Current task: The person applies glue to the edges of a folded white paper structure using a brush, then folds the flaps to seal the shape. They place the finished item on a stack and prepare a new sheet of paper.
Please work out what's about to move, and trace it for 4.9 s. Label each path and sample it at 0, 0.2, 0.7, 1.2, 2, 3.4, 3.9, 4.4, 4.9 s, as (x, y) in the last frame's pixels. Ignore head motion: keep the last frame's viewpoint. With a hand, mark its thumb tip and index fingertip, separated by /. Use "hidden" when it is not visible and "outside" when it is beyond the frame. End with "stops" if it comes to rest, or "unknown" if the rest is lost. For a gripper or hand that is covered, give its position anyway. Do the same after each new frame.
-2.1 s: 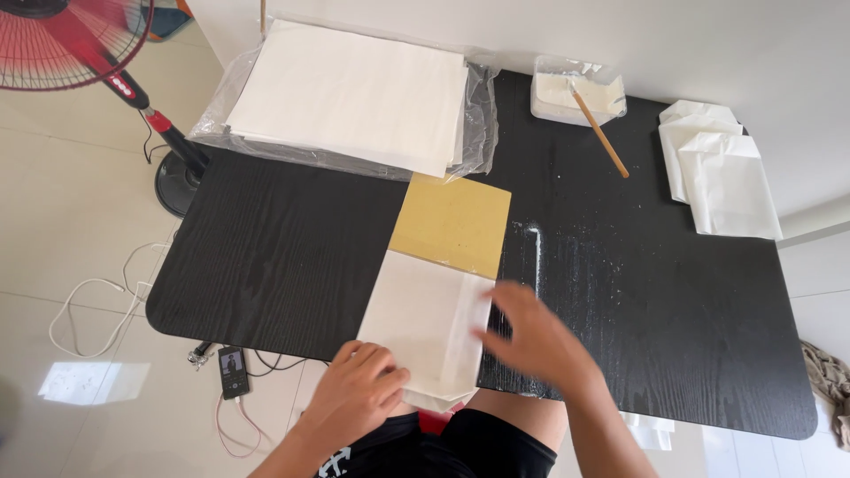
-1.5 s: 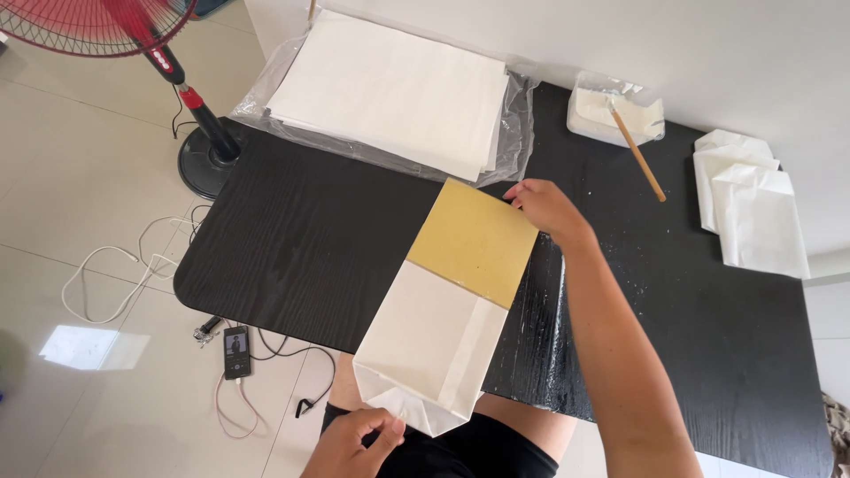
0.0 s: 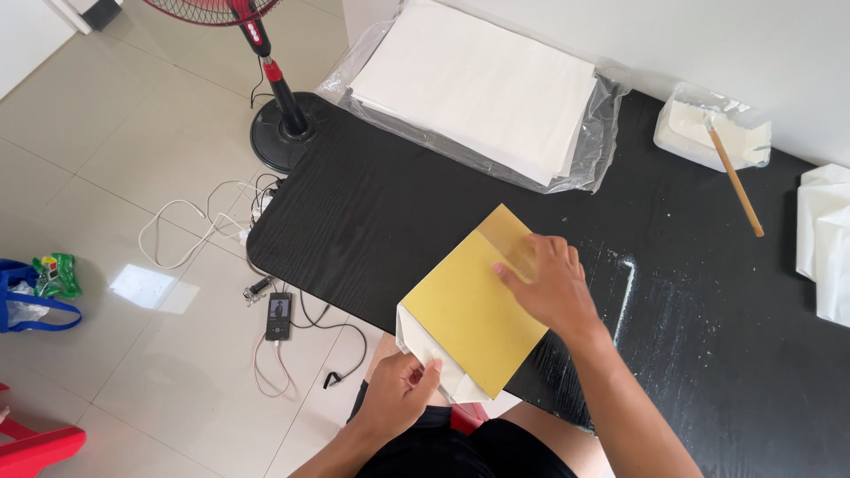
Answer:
folded white paper bag: (432, 356) (426, 355) (488, 359) (539, 370) (517, 380) (824, 261) (822, 224) outside outside
yellow cardboard template: (475, 305) (485, 302) (584, 385) (680, 433) (527, 266) (544, 269) (544, 269) (544, 269) (523, 295)
left hand: (437, 363)/(415, 389) (435, 368)/(412, 389) (490, 375)/(463, 392) (493, 356)/(454, 368) (458, 346)/(420, 356) unknown
right hand: (498, 268)/(525, 243) (533, 242)/(552, 243) (679, 371)/(668, 401) (792, 448)/(765, 470) (546, 223)/(550, 213) outside outside outside (585, 361)/(607, 332)

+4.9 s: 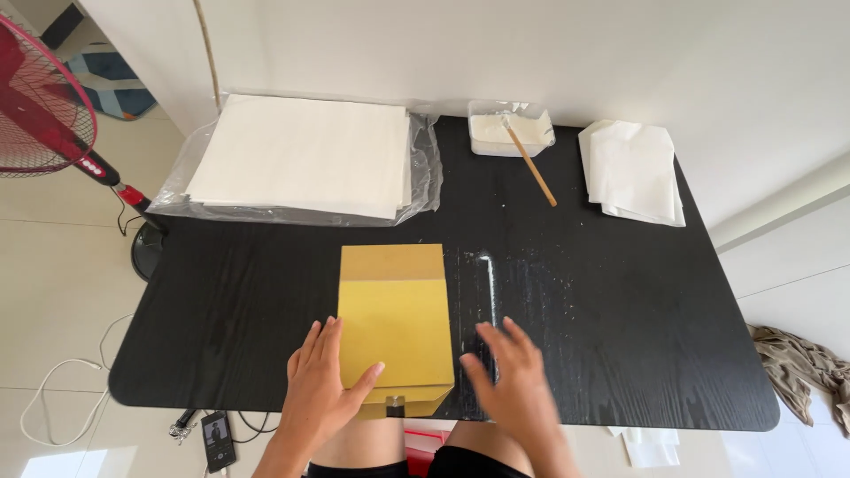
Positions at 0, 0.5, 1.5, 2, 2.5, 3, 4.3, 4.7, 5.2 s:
yellow cardboard template: (394, 325) (380, 396) (403, 291) (397, 273) (397, 260) (393, 246) (376, 237) stops
white paper sheet: (303, 154) (303, 154) (303, 154) (303, 154) (303, 154) (303, 154) (309, 160) (309, 161) (359, 336)
left hand: (380, 366)/(341, 321) (316, 360)/(319, 318) (407, 301)/(378, 248) (402, 294)/(378, 241) (405, 296)/(379, 242) (385, 246)/(369, 215) (370, 152)/(339, 172) (353, 158)/(333, 174) (376, 332)/(352, 282)
right hand: (466, 361)/(479, 327) (449, 391)/(480, 341) (409, 376)/(447, 317) (405, 366)/(438, 313) (407, 366)/(443, 311) (410, 366)/(449, 308) (408, 358)/(449, 312) (407, 389)/(447, 310) (446, 343)/(468, 302)

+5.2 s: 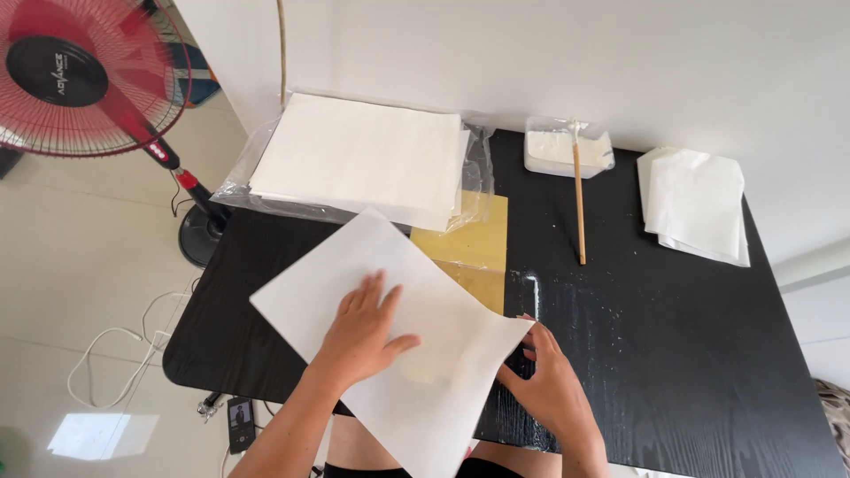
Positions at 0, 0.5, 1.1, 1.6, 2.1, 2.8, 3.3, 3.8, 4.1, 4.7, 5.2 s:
yellow cardboard template: (471, 255) (446, 304) (432, 310) (447, 299) (452, 292) stops
white paper sheet: (396, 339) (311, 366) (333, 363) (395, 348) (405, 343) (408, 340) stops
left hand: (416, 339)/(396, 286) (297, 382)/(284, 316) (323, 346)/(310, 309) (377, 345)/(358, 305) (381, 345)/(353, 298) (377, 341)/(357, 291) (373, 341)/(361, 295) (373, 340)/(361, 295) (373, 341)/(361, 295) (373, 353)/(359, 299) (357, 439)/(364, 324)
right hand: (490, 361)/(514, 319) (478, 388)/(482, 344) (483, 355)/(483, 352) (482, 374)/(480, 370) (483, 372)/(482, 370) (483, 377)/(482, 369) (483, 377)/(482, 371) (482, 377)/(481, 369) (484, 378)/(483, 372) (470, 394)/(481, 375) (469, 395)/(480, 378)

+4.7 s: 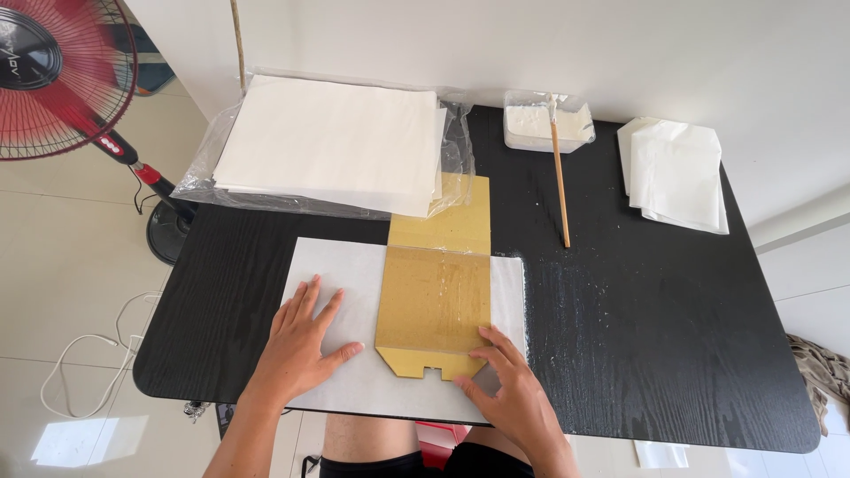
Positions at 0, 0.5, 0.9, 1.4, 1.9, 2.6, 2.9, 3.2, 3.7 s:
yellow cardboard template: (437, 280) (437, 280) (438, 282) (451, 229) stops
white paper sheet: (398, 328) (394, 326) (398, 330) (394, 329) (392, 329) (430, 336) stops
left hand: (358, 345)/(340, 290) (347, 433)/(347, 315) (323, 413)/(322, 340) (299, 399)/(308, 329) (333, 328)/(365, 275) (441, 294)/(406, 260) (441, 294)/(408, 259) (444, 294)/(416, 256) (458, 325)/(452, 267)
right hand: (460, 380)/(470, 360) (458, 382)/(469, 363) (451, 378)/(472, 355) (451, 378)/(473, 343) (449, 375)/(472, 342) (477, 385)/(479, 328) (470, 369)/(486, 319) (454, 374)/(481, 322) (456, 369)/(484, 324)

